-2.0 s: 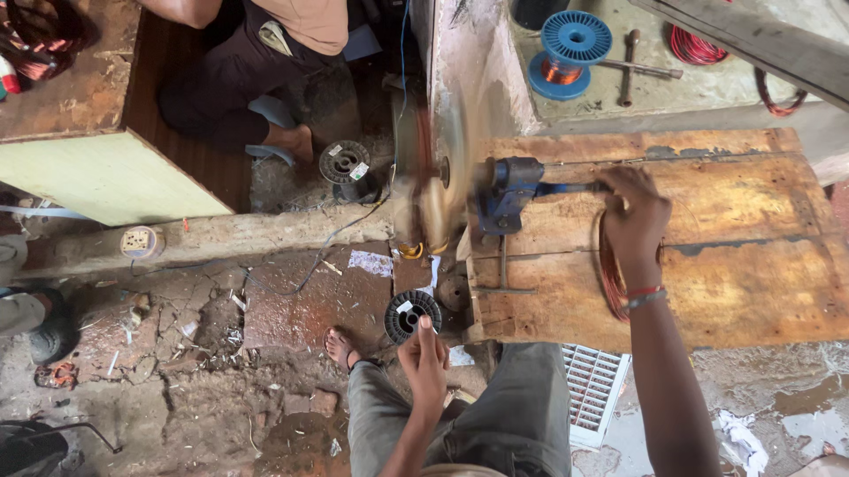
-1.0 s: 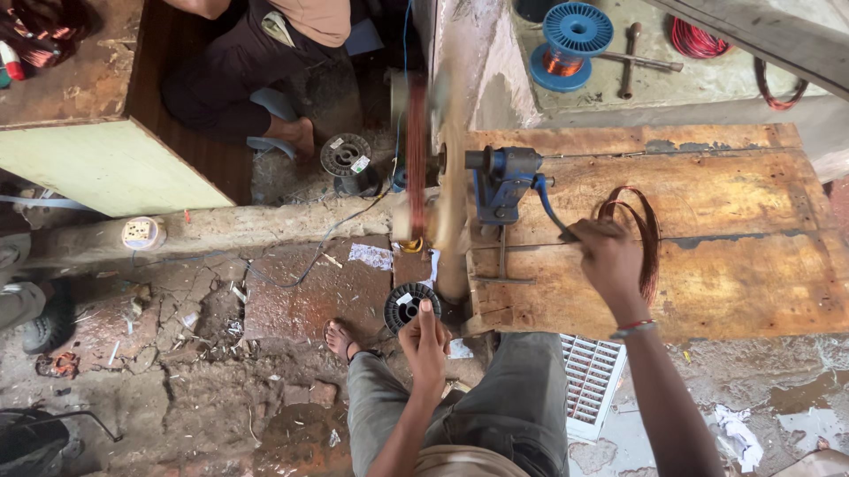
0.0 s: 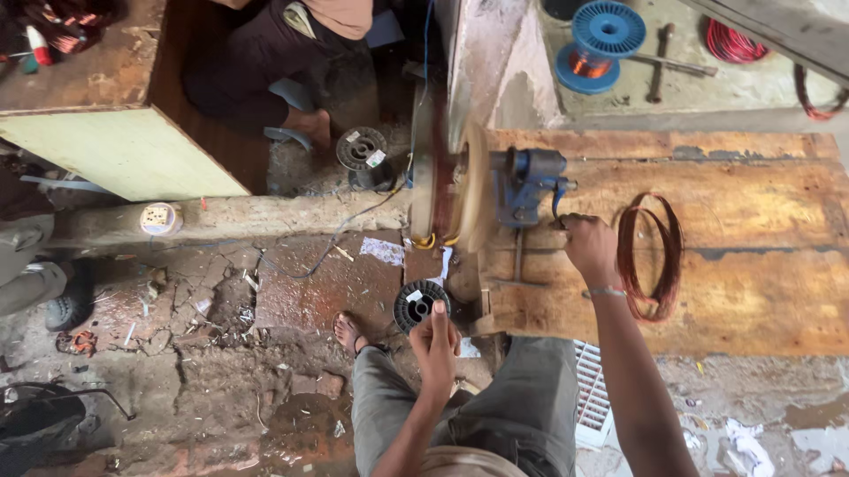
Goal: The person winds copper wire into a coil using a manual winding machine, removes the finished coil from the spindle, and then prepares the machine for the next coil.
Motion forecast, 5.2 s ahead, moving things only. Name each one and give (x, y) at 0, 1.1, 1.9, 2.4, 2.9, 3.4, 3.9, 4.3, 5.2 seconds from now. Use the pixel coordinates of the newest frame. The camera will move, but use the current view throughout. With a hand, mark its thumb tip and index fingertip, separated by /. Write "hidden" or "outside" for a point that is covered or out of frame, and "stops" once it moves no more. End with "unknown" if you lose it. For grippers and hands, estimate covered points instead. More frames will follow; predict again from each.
blue crank handle with black grip: (558, 212) (566, 195) (581, 133) (552, 210) (597, 173) (574, 179) (570, 214) (579, 136) (594, 198)
wooden winding frame with two pegs: (470, 183) (469, 183) (470, 178) (465, 164) (470, 174) (477, 182) (464, 159) (477, 163) (472, 164)
copper wire coil: (442, 179) (441, 177) (448, 179) (434, 160) (439, 167) (451, 178) (431, 155) (444, 161) (442, 160)
right hand: (575, 236)/(569, 229) (562, 205)/(566, 206) (601, 130)/(599, 108) (567, 230)/(554, 221) (630, 168)/(621, 159) (563, 173)/(563, 163) (612, 241)/(595, 235) (600, 133)/(597, 117) (632, 201)/(621, 194)

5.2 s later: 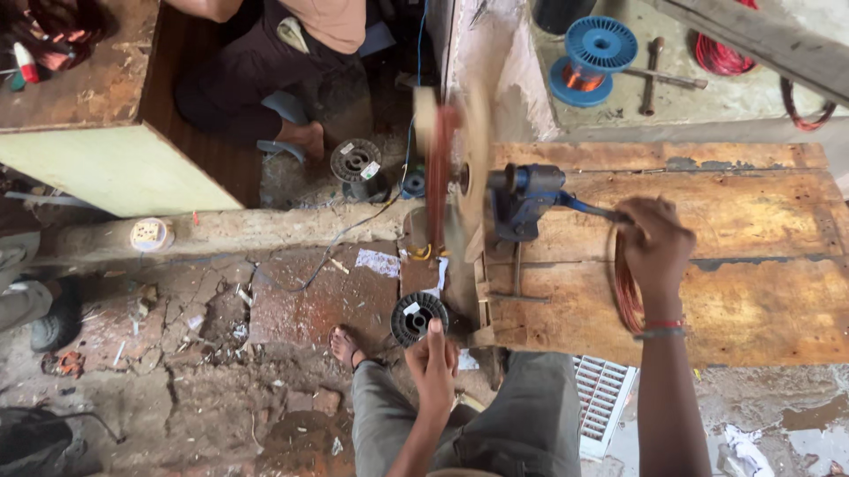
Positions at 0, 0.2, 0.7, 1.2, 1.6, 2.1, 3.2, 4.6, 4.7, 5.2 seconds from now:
blue crank handle with black grip: (594, 211) (589, 163) (569, 198) (554, 222) (572, 244) stops
wooden winding frame with two pegs: (471, 178) (475, 183) (476, 181) (473, 187) (486, 208) (475, 204) (484, 235) stops
copper wire coil: (440, 175) (439, 180) (440, 181) (437, 178) (441, 190) (436, 200) hidden hidden hidden (442, 202)
left hand: (433, 327)/(443, 368) (432, 322)/(448, 365) (442, 282)/(438, 315) (433, 270)/(441, 299) (431, 279)/(440, 311) (423, 227)/(397, 189) (423, 170)/(436, 150) (452, 193)/(457, 239) (435, 186)/(448, 234) (505, 319)/(519, 306)
right hand: (631, 213)/(620, 206) (617, 156)/(613, 139) (560, 207)/(562, 195) (558, 231)/(552, 223) (562, 209)/(615, 184) (505, 224)/(503, 216) (445, 165)/(457, 163) (636, 251)/(631, 262) (575, 291)/(568, 301) (553, 245)/(556, 231)

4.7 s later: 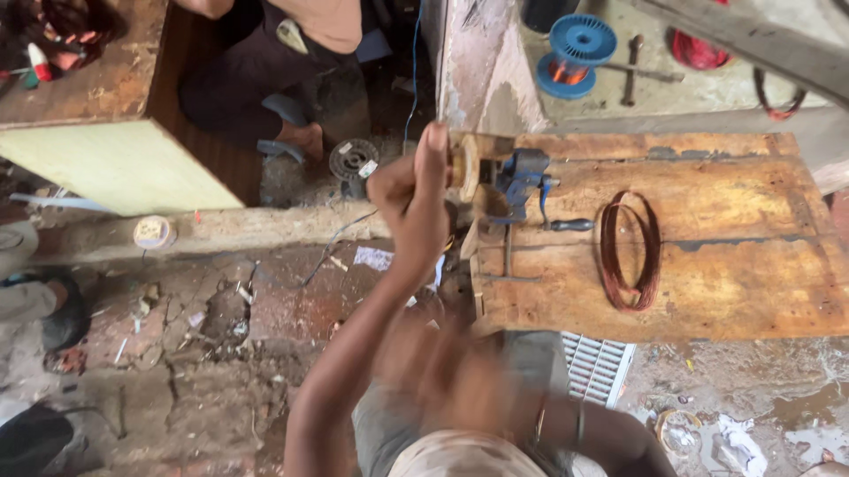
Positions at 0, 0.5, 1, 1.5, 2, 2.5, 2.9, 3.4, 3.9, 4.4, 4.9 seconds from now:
wooden winding frame with two pegs: (475, 176) (475, 176) (475, 176) (478, 129) (477, 116) (465, 141) stops
copper wire coil: hidden (436, 172) (429, 167) (430, 166) (427, 158) (374, 213) (474, 332) (469, 338) (470, 351) (478, 360) (475, 344)
left hand: (429, 155)/(441, 202) (496, 285)/(507, 272) (424, 195)/(432, 200) (457, 116)/(438, 130) (453, 74)/(432, 98) (319, 155)/(333, 197) (464, 295)/(464, 303) (458, 320)/(459, 312) (457, 303)/(460, 298) (453, 303)/(464, 296) (458, 319)/(462, 307)
right hand: (554, 247)/(549, 256) (533, 204)/(537, 195) (496, 156)/(493, 159) (432, 234)/(422, 236) (419, 216)/(409, 213) (440, 251)/(421, 259) (476, 307)/(472, 313) (485, 324)/(480, 309) (473, 289)/(476, 295) (486, 309)/(474, 299) (480, 314)/(485, 307)

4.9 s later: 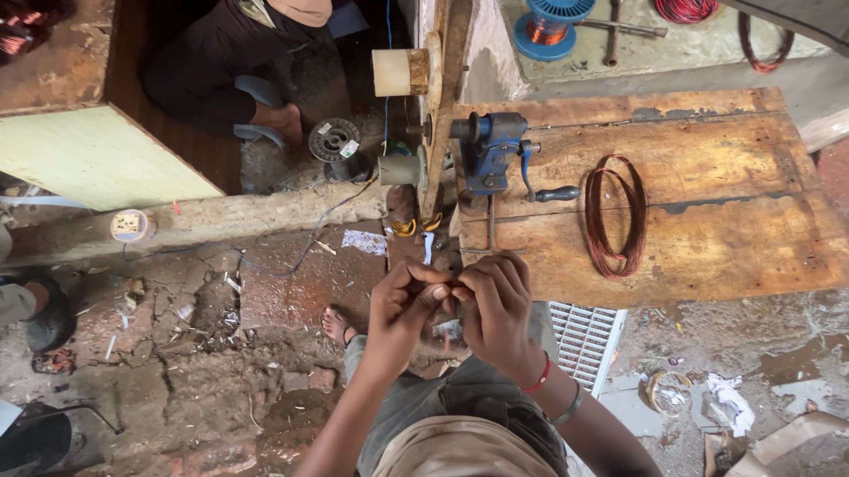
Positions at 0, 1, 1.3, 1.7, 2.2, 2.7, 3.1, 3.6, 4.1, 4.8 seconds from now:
blue crank handle with black grip: (541, 195) (541, 195) (541, 195) (541, 195) (524, 169) (531, 164) (548, 139) (532, 118) (527, 156) (541, 172)
wooden winding frame with two pegs: (440, 109) (440, 109) (440, 109) (440, 109) (427, 107) (430, 128) (438, 108) (450, 134) (436, 152) (429, 133)
copper wire coil: (448, 311) (626, 257) (615, 201) (626, 192) stops
copper wire coil: hidden hidden hidden hidden hidden hidden hidden hidden (407, 169) (404, 136)
left hand: (441, 290)/(444, 278) (422, 222)/(431, 199) (451, 242)/(455, 226) (396, 151)/(370, 129) (400, 258)/(417, 269) (412, 291)/(431, 308) (421, 289)/(437, 312) (417, 288)/(431, 312) (417, 284)/(433, 311) (417, 297)/(427, 328)
right hand: (460, 283)/(466, 277) (637, 309)/(621, 299) (587, 247)/(607, 233) (566, 205)/(581, 187) (520, 183)/(527, 196) (529, 169)/(547, 198) (562, 86)/(573, 108) (544, 62)/(548, 67) (523, 154)/(522, 134) (574, 194)/(563, 186)

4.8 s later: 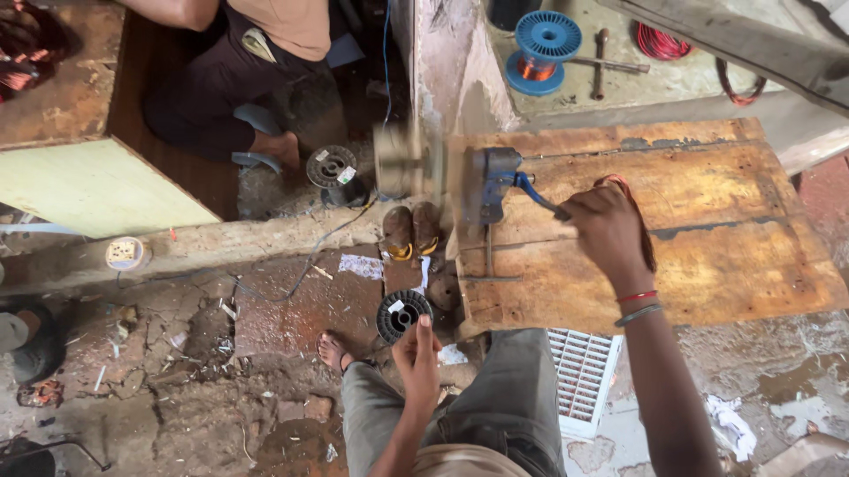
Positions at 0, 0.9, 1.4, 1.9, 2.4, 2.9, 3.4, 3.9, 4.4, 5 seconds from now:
blue crank handle with black grip: (544, 201) (529, 178) (537, 206) (535, 117) (519, 200) (543, 156) (525, 160) (532, 209) (533, 120) (521, 208)
wooden winding frame with two pegs: (440, 170) (442, 174) (431, 162) (449, 169) (437, 168) (432, 154) (448, 168) (432, 164) (446, 164) (437, 181)
copper wire coil: (409, 164) (409, 181) (405, 163) (426, 207) (409, 171) (408, 163) (423, 185) (408, 173) (425, 181) (414, 179)
right hand: (574, 220)/(564, 212) (525, 188)/(521, 183) (576, 224)/(566, 214) (556, 122)/(549, 114) (543, 226)/(534, 218) (586, 159)/(575, 149) (532, 162)/(524, 154) (568, 234)/(554, 223) (558, 128)/(558, 110) (545, 235)/(534, 231)

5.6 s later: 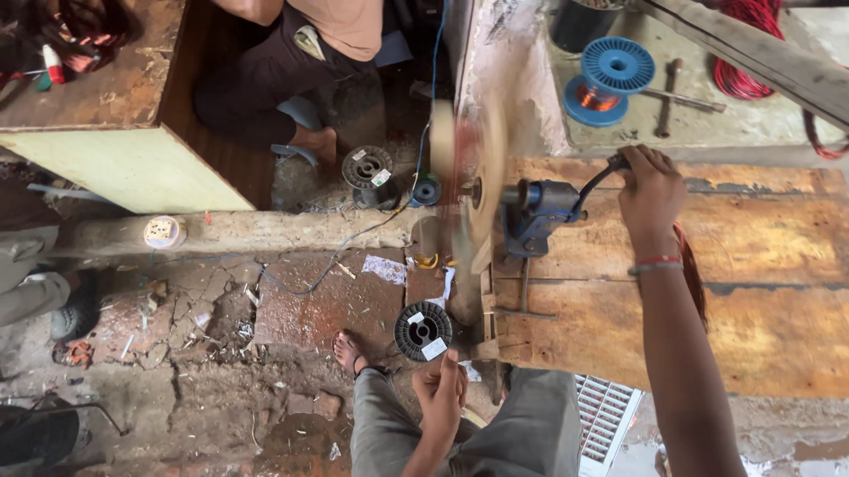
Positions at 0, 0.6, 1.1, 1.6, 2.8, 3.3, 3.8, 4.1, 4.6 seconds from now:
blue crank handle with black grip: (597, 178) (563, 243) (612, 202) (578, 214) (581, 208) (578, 263) (594, 172) (575, 213) (589, 255)
wooden winding frame with two pegs: (487, 186) (476, 187) (486, 191) (486, 196) (487, 197) (475, 193) (484, 193) (478, 188) (478, 215)
copper wire coil: (459, 179) (448, 183) (459, 192) (463, 197) (463, 195) (442, 191) (450, 191) (445, 185) (452, 201)
right hand: (624, 172)/(622, 152) (584, 268)/(568, 259) (653, 203)/(642, 184) (573, 206)/(570, 195) (575, 191)/(573, 178) (610, 289)/(599, 275) (614, 158)/(610, 150) (573, 205)/(570, 196) (632, 282)/(618, 265)

